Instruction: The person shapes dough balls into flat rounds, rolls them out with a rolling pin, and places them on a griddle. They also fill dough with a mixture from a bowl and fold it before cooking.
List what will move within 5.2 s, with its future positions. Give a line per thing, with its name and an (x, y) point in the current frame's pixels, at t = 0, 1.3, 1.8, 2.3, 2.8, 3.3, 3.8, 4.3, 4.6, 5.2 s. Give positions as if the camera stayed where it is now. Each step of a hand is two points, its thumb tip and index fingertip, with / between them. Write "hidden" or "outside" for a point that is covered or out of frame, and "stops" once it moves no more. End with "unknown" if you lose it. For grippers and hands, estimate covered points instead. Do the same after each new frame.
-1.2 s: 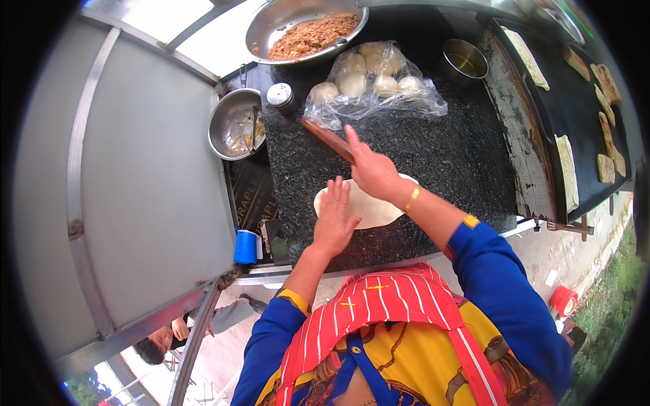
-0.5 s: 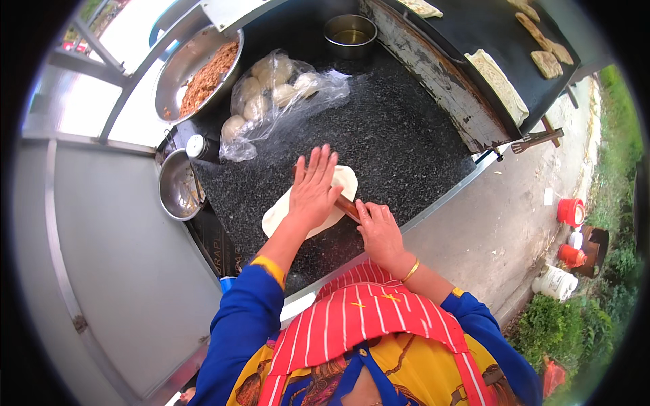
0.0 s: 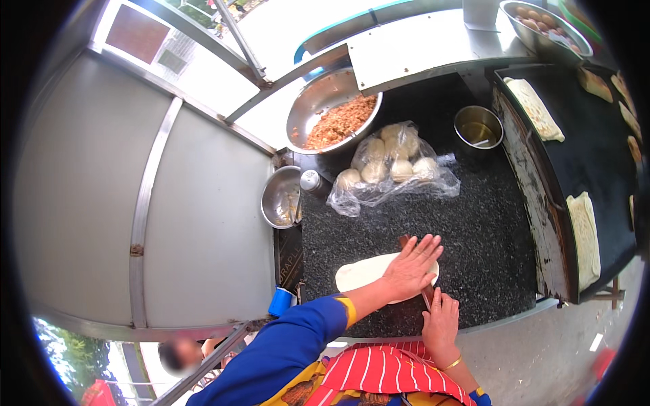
wooden rolling pin: (419, 279) (339, 289) (414, 277) (444, 273) (415, 286) (424, 275) (421, 247) (430, 259) (431, 269) (387, 292)
left hand: (435, 275)/(441, 246) (337, 291)/(345, 275) (430, 284)/(440, 254) (483, 261)/(489, 228) (399, 280)/(388, 256) (405, 264)/(388, 240) (399, 227)/(382, 204) (407, 256)/(399, 230) (413, 267)/(404, 244) (363, 302)/(360, 286)
right hand: (428, 313)/(440, 289) (349, 320)/(351, 300) (406, 316)/(418, 294) (442, 304)/(454, 279) (441, 288)/(436, 270) (448, 249)/(453, 226) (443, 209)/(444, 185) (455, 235)/(460, 208) (454, 250)/(458, 226) (421, 297)/(417, 280)

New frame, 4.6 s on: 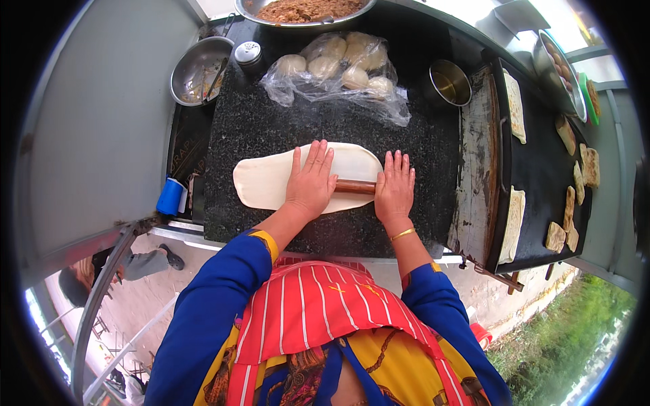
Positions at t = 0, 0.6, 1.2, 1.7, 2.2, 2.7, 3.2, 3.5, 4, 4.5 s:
wooden rolling pin: (351, 187) (301, 199) (282, 171) (280, 141) (279, 176) (274, 203) (333, 199) (343, 192) (339, 227) (290, 194)
flat dough sheet: (308, 178) (304, 181) (299, 181) (295, 176) (301, 177) (297, 181) (298, 187) stops
left hand: (333, 179)/(331, 152) (273, 205)/(273, 186) (261, 156)/(244, 132) (260, 119)/(251, 92) (261, 166)/(254, 139) (255, 203)/(253, 181) (306, 200)/(313, 178) (326, 175)/(322, 147) (306, 229)/(320, 216) (266, 177)/(251, 152)
right hand: (379, 176)/(390, 155) (335, 213)/(337, 194) (310, 150)/(319, 124) (307, 116)/(319, 89) (301, 168)/(314, 144) (295, 203)/(304, 179) (363, 197)/(366, 185) (375, 171)/(383, 150) (369, 237)/(367, 222) (322, 175)/(336, 152)

